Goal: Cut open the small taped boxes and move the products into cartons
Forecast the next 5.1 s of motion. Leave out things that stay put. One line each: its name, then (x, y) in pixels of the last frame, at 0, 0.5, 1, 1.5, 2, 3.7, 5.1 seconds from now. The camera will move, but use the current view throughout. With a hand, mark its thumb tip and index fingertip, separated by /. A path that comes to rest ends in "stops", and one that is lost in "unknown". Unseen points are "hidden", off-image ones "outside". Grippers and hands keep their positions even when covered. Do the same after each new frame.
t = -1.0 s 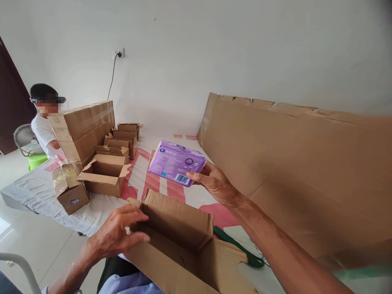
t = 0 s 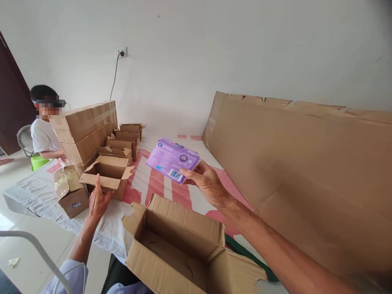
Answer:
purple tissue pack: (173, 161) (203, 174) (194, 183) (194, 182) (194, 181) (189, 183) (129, 176)
open empty cardboard box: (108, 176) (113, 177) (116, 171) (118, 167) (118, 164) hidden (117, 158)
left hand: (111, 191)/(98, 176) (114, 194)/(103, 184) unknown
right hand: (179, 168)/(181, 162) (205, 183)/(206, 181) (194, 192)/(193, 190) (194, 193)/(192, 191) (193, 194)/(192, 192) (189, 195)/(187, 191) (174, 211)/(171, 197)

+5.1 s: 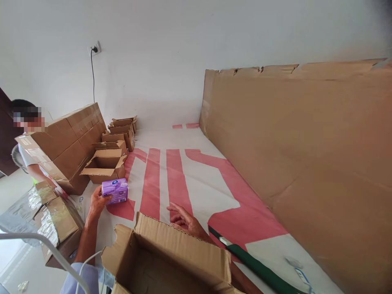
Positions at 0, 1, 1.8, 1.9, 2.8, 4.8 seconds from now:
purple tissue pack: (115, 191) (100, 186) (96, 192) (96, 192) (96, 192) hidden
open empty cardboard box: (168, 263) (90, 190) outside (184, 278) (170, 293) hidden
left hand: (113, 194)/(109, 185) (110, 190)/(94, 186) (108, 218)/(106, 205) (109, 220)/(109, 208) outside/(134, 255) (109, 216)/(90, 207)
right hand: (170, 223)/(167, 204) (173, 222)/(171, 208) (225, 245)/(216, 239) (255, 264)/(232, 243) unknown

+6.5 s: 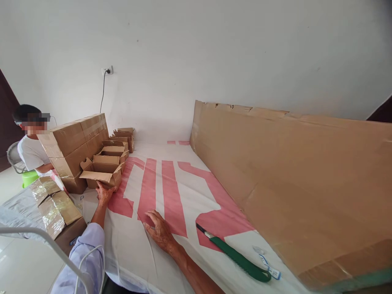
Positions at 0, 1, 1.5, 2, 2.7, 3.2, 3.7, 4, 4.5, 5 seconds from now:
small taped cardboard box: (62, 220) (62, 220) (62, 220) (92, 223) (132, 227) (135, 223) (139, 226) (140, 229) stops
green utility knife: (235, 256) (235, 256) (235, 256) (235, 256) (235, 256) (213, 242) (224, 247) (215, 237) (139, 224) (136, 221)
left hand: (115, 187)/(97, 181) (117, 192)/(103, 184) (77, 215)/(77, 208) unknown
right hand: (146, 222)/(143, 216) (146, 225)/(144, 219) (146, 227)/(145, 221) (115, 247)/(119, 215) (146, 237)/(152, 204) (202, 228)/(198, 218) (232, 254)/(226, 251) (222, 241)/(219, 247) (151, 225)/(147, 228) (145, 223)/(138, 224)

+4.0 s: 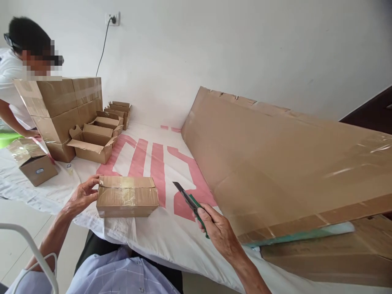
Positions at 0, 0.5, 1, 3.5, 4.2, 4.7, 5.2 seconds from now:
green utility knife: (194, 205) (136, 190) (131, 187) (186, 214) stops
left hand: (104, 192)/(106, 187) (104, 197)/(106, 188) (105, 198)/(107, 187) (107, 215)/(106, 172) (105, 207)/(108, 171) (109, 189)/(108, 173) (96, 181)/(107, 169)
right hand: (196, 208)/(191, 213) (142, 193)/(136, 195) (136, 191)/(129, 192) (154, 202)/(152, 179) (142, 201)/(143, 170) (136, 189)/(141, 165) (158, 180)/(154, 166)

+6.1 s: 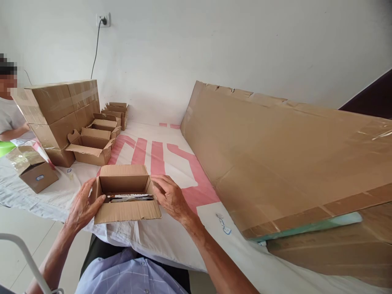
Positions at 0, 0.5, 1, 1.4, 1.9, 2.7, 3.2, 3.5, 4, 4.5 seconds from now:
white Super Meal pouch: (129, 198) (124, 199) (126, 196) (123, 199) (124, 194) (126, 166) (122, 175) (124, 173) (125, 165) (133, 188)
left hand: (104, 193)/(99, 178) (111, 206)/(104, 184) (111, 206)/(104, 185) (111, 206)/(105, 185) (111, 205)/(106, 181) (111, 180)/(113, 161) (112, 172)/(114, 169) (104, 170)/(106, 149) (95, 157)/(95, 146) (121, 172)/(121, 169)
right hand: (153, 186)/(145, 181) (139, 195)/(135, 199) (137, 189)/(137, 195) (136, 196)/(136, 199) (137, 188)/(137, 196) (138, 150)/(143, 159) (141, 161)/(133, 168) (142, 166)/(136, 160) (145, 161)/(141, 152) (120, 158)/(123, 158)

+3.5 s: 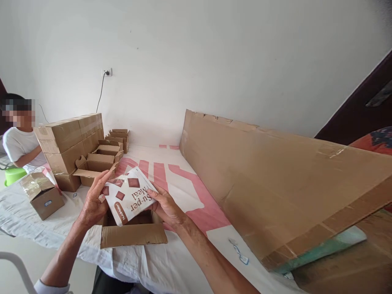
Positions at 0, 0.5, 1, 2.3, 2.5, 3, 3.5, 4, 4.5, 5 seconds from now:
white Super Meal pouch: (130, 195) (131, 187) (138, 209) (126, 180) (126, 180) (126, 180) (127, 173) (126, 173) (131, 174) (171, 168)
left hand: (112, 193)/(114, 173) (104, 181)/(103, 170) (127, 194)/(128, 192) (118, 184)/(117, 179) (118, 184)/(117, 178) (118, 183)/(117, 177) (118, 177)/(117, 172) (118, 177)/(116, 171) (120, 178)/(121, 170) (95, 186)/(88, 186)
right hand: (146, 189)/(140, 183) (148, 184)/(145, 175) (126, 181)/(128, 181) (137, 184)/(136, 181) (137, 184)/(136, 181) (137, 183)/(136, 180) (139, 176)/(137, 171) (139, 176)/(138, 171) (138, 181)/(135, 176) (172, 177)/(173, 174)

